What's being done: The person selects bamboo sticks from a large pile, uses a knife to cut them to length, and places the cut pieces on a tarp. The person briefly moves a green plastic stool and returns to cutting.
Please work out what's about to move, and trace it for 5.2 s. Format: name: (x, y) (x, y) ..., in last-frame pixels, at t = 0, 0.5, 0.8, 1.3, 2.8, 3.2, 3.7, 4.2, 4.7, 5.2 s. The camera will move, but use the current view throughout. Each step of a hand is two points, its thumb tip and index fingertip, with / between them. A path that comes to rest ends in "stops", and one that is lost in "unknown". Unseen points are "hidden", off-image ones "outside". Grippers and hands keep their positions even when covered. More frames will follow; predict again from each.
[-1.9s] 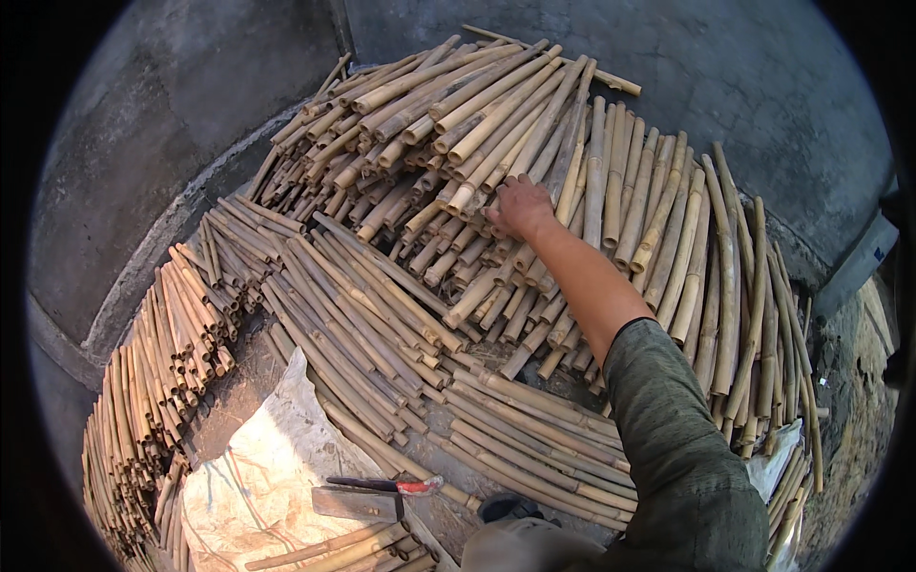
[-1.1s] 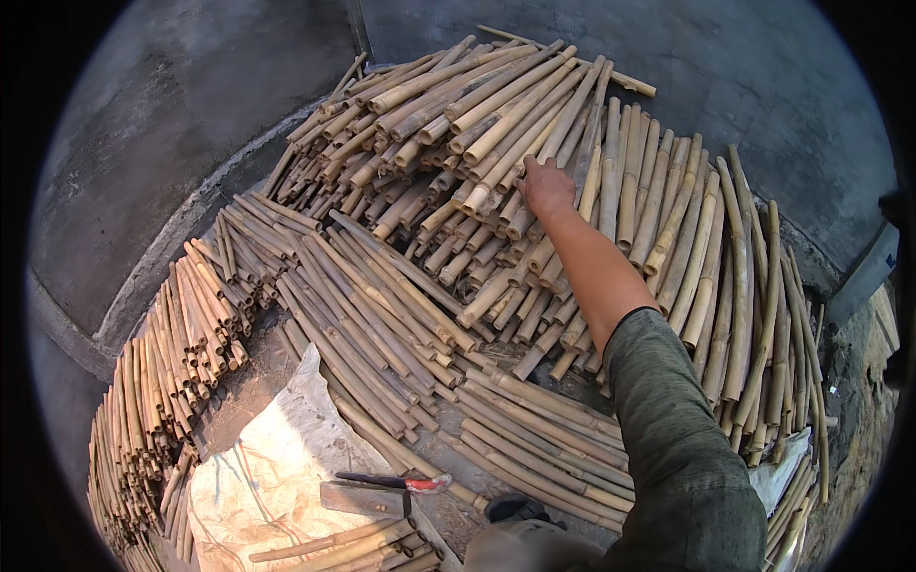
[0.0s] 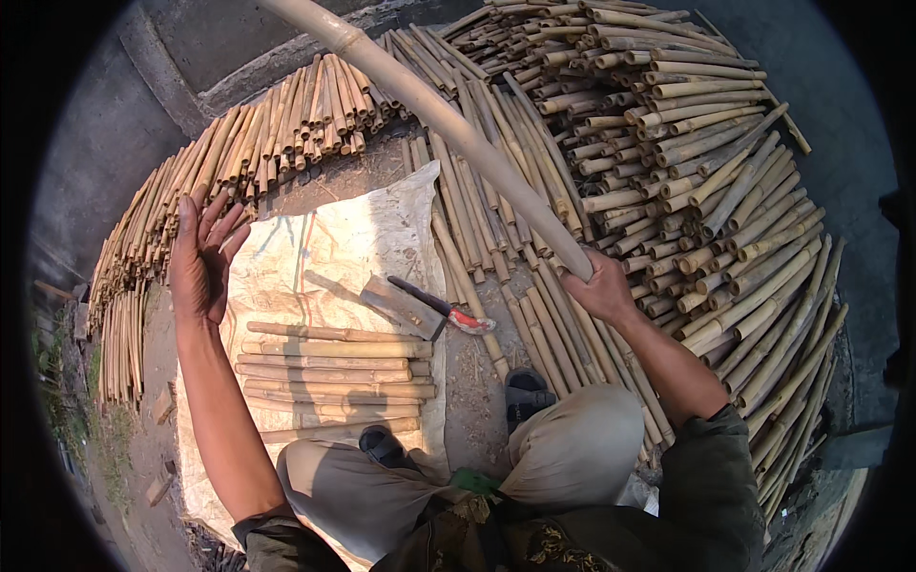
tan bamboo stick with a knot: (455, 132) (238, 334) (206, 327) (190, 355) (194, 459) (181, 485) (182, 482) (214, 438) (255, 378) (260, 369)
long knife with red handle: (441, 306) (441, 306) (454, 314) (450, 310) (247, 360) (271, 353) (324, 330) (265, 328) (339, 326) (467, 335)
left hand: (184, 207)/(210, 194) (118, 346)/(135, 345) (124, 350)/(137, 332) (122, 344)/(133, 323) (146, 438)/(189, 448) (147, 429)/(192, 446) (137, 433)/(195, 442) (148, 413)/(209, 425) (96, 424)/(142, 436) (78, 414)/(115, 438)
right hand: (566, 276)/(567, 266) (472, 320)/(478, 291) (483, 333)/(485, 318) (466, 323)/(475, 335) (326, 419)/(332, 407) (334, 422)/(342, 414) (363, 399)/(369, 387) (341, 418)/(347, 401) (377, 390)/(389, 385) (456, 365)/(466, 372)

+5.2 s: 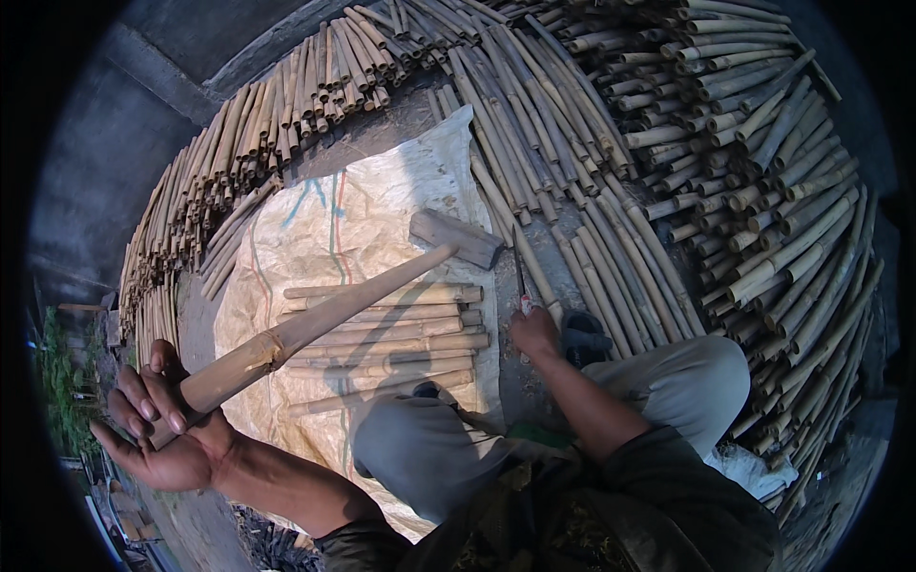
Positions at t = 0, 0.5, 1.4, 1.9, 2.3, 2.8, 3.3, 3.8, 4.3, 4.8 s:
tan bamboo stick with a knot: (305, 327) (297, 327) (308, 338) (306, 338) (307, 343) (317, 351) (325, 351) (321, 341) (215, 344) (348, 374)
long knife with red handle: (520, 279) (481, 309) (268, 333) (259, 336) (280, 354) (248, 385) (266, 343) (259, 343) (470, 298) (464, 305)
pale bamboo stick: (520, 240) (520, 240) (520, 240) (520, 240) (520, 240) (520, 240) (520, 240) (520, 240) (520, 240) (510, 224)
rectangular wooden block: (455, 239) (438, 251) stops
left hand: (100, 419)/(142, 437) (105, 409)/(150, 416) (150, 408)/(206, 411) (156, 414)/(204, 413) (159, 416)/(211, 417) (166, 424)/(220, 430) (175, 462)/(214, 434) (190, 488)/(181, 407) (170, 326)/(165, 324) (402, 387)/(401, 366)
right hand: (510, 311)/(519, 318) (499, 340)/(500, 347) (390, 373)/(398, 355) (378, 388)/(378, 362) (397, 369)/(408, 353) (382, 387)/(392, 369) (378, 383)/(382, 365) (396, 364)/(405, 350) (521, 333)/(535, 321) (549, 304)/(558, 295)

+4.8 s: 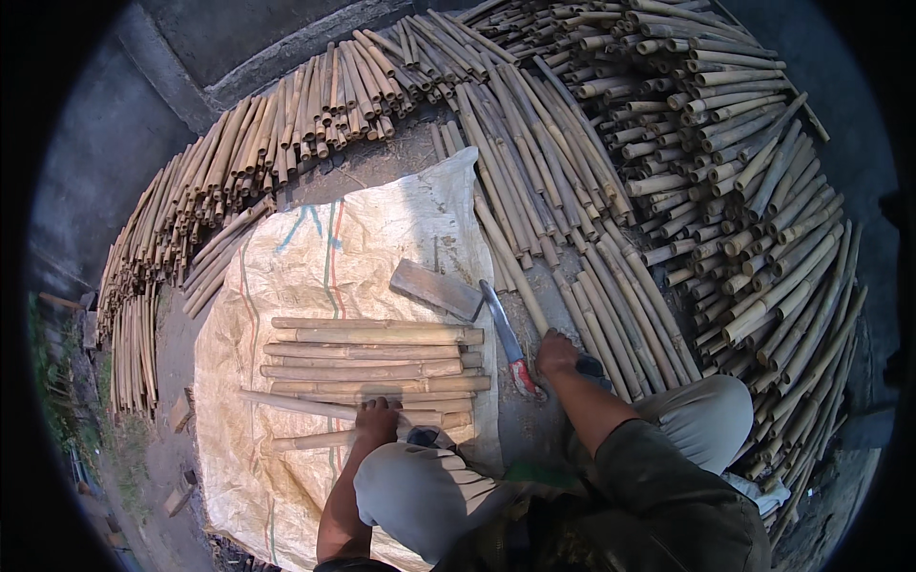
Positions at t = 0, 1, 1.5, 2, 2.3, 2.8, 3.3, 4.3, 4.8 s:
tan bamboo stick with a knot: (341, 412) (312, 410) stops
long knife with red handle: (510, 340) (510, 340) (510, 340) (510, 340) (500, 342) (506, 342) (455, 327) (507, 318) (507, 318)
pale bamboo stick: (514, 267) (403, 206) (299, 359) (331, 334) (328, 325) (334, 315) (317, 331) (306, 289) (343, 333)
left hand: (396, 427)/(395, 406) (351, 340)/(346, 323) (241, 350)/(245, 323) (244, 350)/(254, 339) (233, 354)/(239, 341) (199, 370)/(222, 323) (185, 384)/(201, 367) (306, 459)/(315, 440) (374, 432)/(388, 427)
right hand: (546, 347)/(554, 338) (464, 331)/(474, 302) (473, 359)/(474, 328) (514, 340)/(537, 314) (520, 387)/(534, 367) (520, 375)/(537, 366) (490, 363)/(498, 356) (391, 376)/(408, 348) (431, 385)/(429, 365)

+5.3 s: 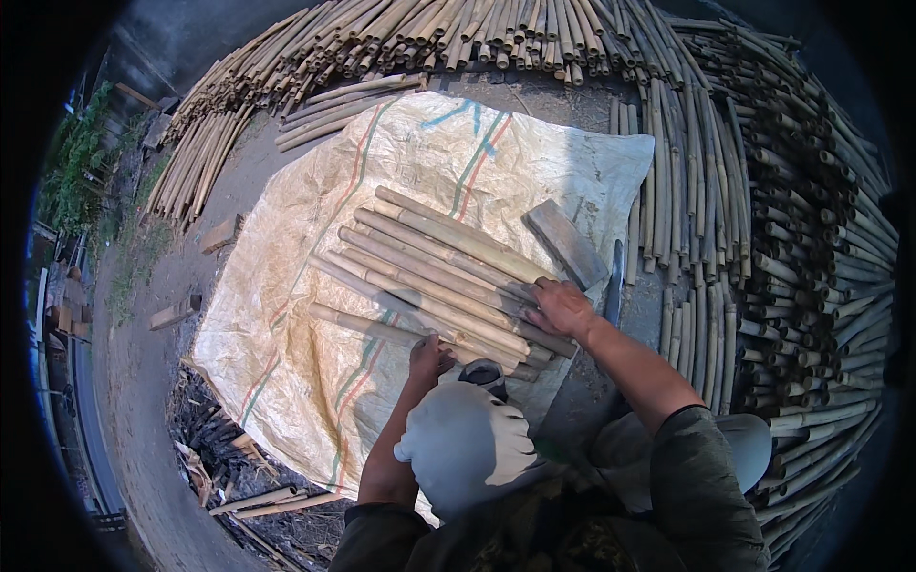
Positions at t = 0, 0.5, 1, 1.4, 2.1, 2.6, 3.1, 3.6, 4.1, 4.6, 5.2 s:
pale bamboo stick: (465, 240) (503, 254) stops
thin yellow bamboo stick: hidden (853, 304) (853, 304) (866, 318) (892, 370) (895, 360) hidden hidden hidden hidden hidden
grey bamboo stick: hidden (861, 322) (861, 322) (861, 322) (859, 365) (857, 442) stops
brown bamboo stick: hidden hidden hidden hidden hidden (863, 344) (877, 340) (886, 382) (877, 394) stops
left hand: (433, 332)/(441, 339) (457, 336)/(454, 345) (502, 296)/(494, 303) (497, 295)/(489, 300) (462, 283)/(458, 285) (541, 173)/(531, 177) (536, 256)/(526, 248) (521, 258)/(514, 254) (525, 257)/(513, 251) (508, 262)/(501, 255) (506, 265)/(497, 259)
right hand: (533, 313)/(534, 289) (790, 274)/(786, 281) (822, 288)/(809, 297) (834, 312)/(823, 312) (860, 390)/(863, 404) (835, 366)/(839, 364) (830, 353)/(844, 345) (861, 424)/(863, 429) (829, 365)/(841, 359) (838, 392)/(842, 396) (826, 354)/(837, 353)

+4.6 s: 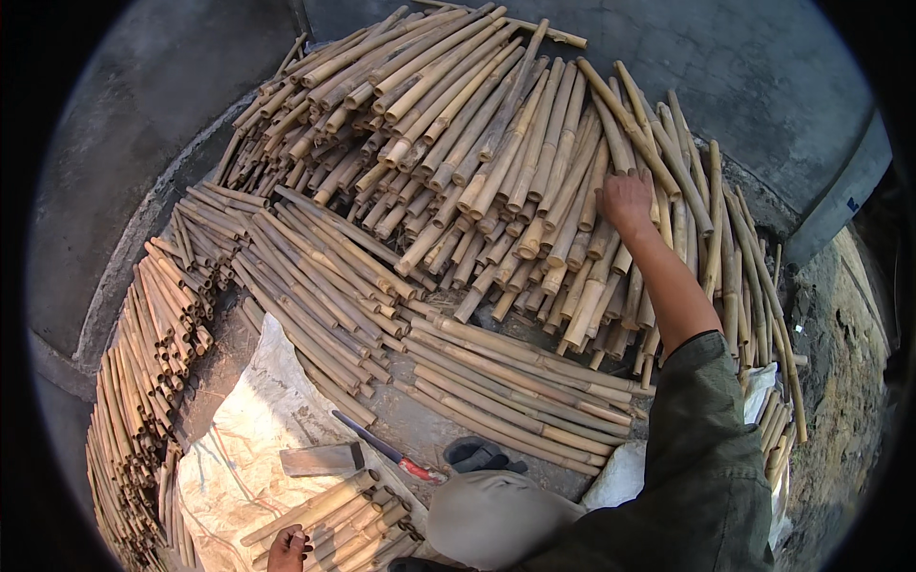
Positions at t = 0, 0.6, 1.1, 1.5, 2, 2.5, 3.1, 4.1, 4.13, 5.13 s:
long knife with red handle: (386, 449) (386, 449) (386, 449) (386, 449) (386, 449) (386, 440) (309, 460) (248, 565) (245, 562) (331, 470)
thick tan bamboo stick: (581, 154) (570, 130) (583, 184) (517, 320) (220, 477) (239, 556) (221, 566) outside outside (280, 541)
left hand: (299, 537)/(300, 528) (302, 538)/(302, 531) (301, 519)/(304, 511) (382, 467)/(333, 409) (129, 509)/(130, 477) outside unknown
right hand: (598, 194)/(608, 185) (549, 197)/(556, 177) (574, 251)/(592, 217) (435, 439)/(429, 370) (371, 497)/(357, 462) (416, 461)/(415, 439) (362, 485)/(361, 472) outside/(313, 560) outside/(311, 560) (370, 507)/(379, 501)

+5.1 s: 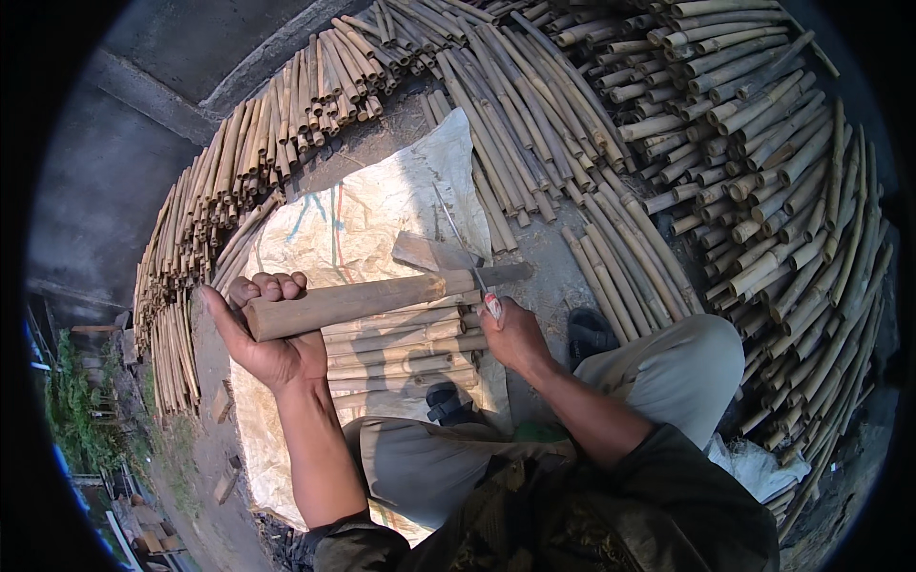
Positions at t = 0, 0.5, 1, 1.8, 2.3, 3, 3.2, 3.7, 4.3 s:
long knife with red handle: (469, 260) (411, 268) (461, 257) (393, 256) (486, 271) (475, 286) (456, 291) (466, 281) (513, 277)
thick tan bamboo stick: (389, 293) (394, 301) (399, 288) (385, 294) (385, 295) (299, 311) (304, 315) (303, 325) (303, 341)
left hand: (200, 296)/(249, 299) (202, 304)/(261, 299) (200, 299)/(256, 280) (208, 306)/(274, 271) (219, 310)/(285, 265) (140, 368)/(167, 341) (144, 375)/(169, 345) (158, 390)/(174, 365) (160, 437)/(170, 396)
right hand: (479, 318)/(490, 317) (458, 336)/(470, 330) (485, 320)/(499, 316) (463, 341)/(474, 329) (507, 310)/(517, 304) (487, 320)/(499, 323) (491, 322)/(504, 321) (494, 321)/(505, 318) (513, 302)/(526, 295)

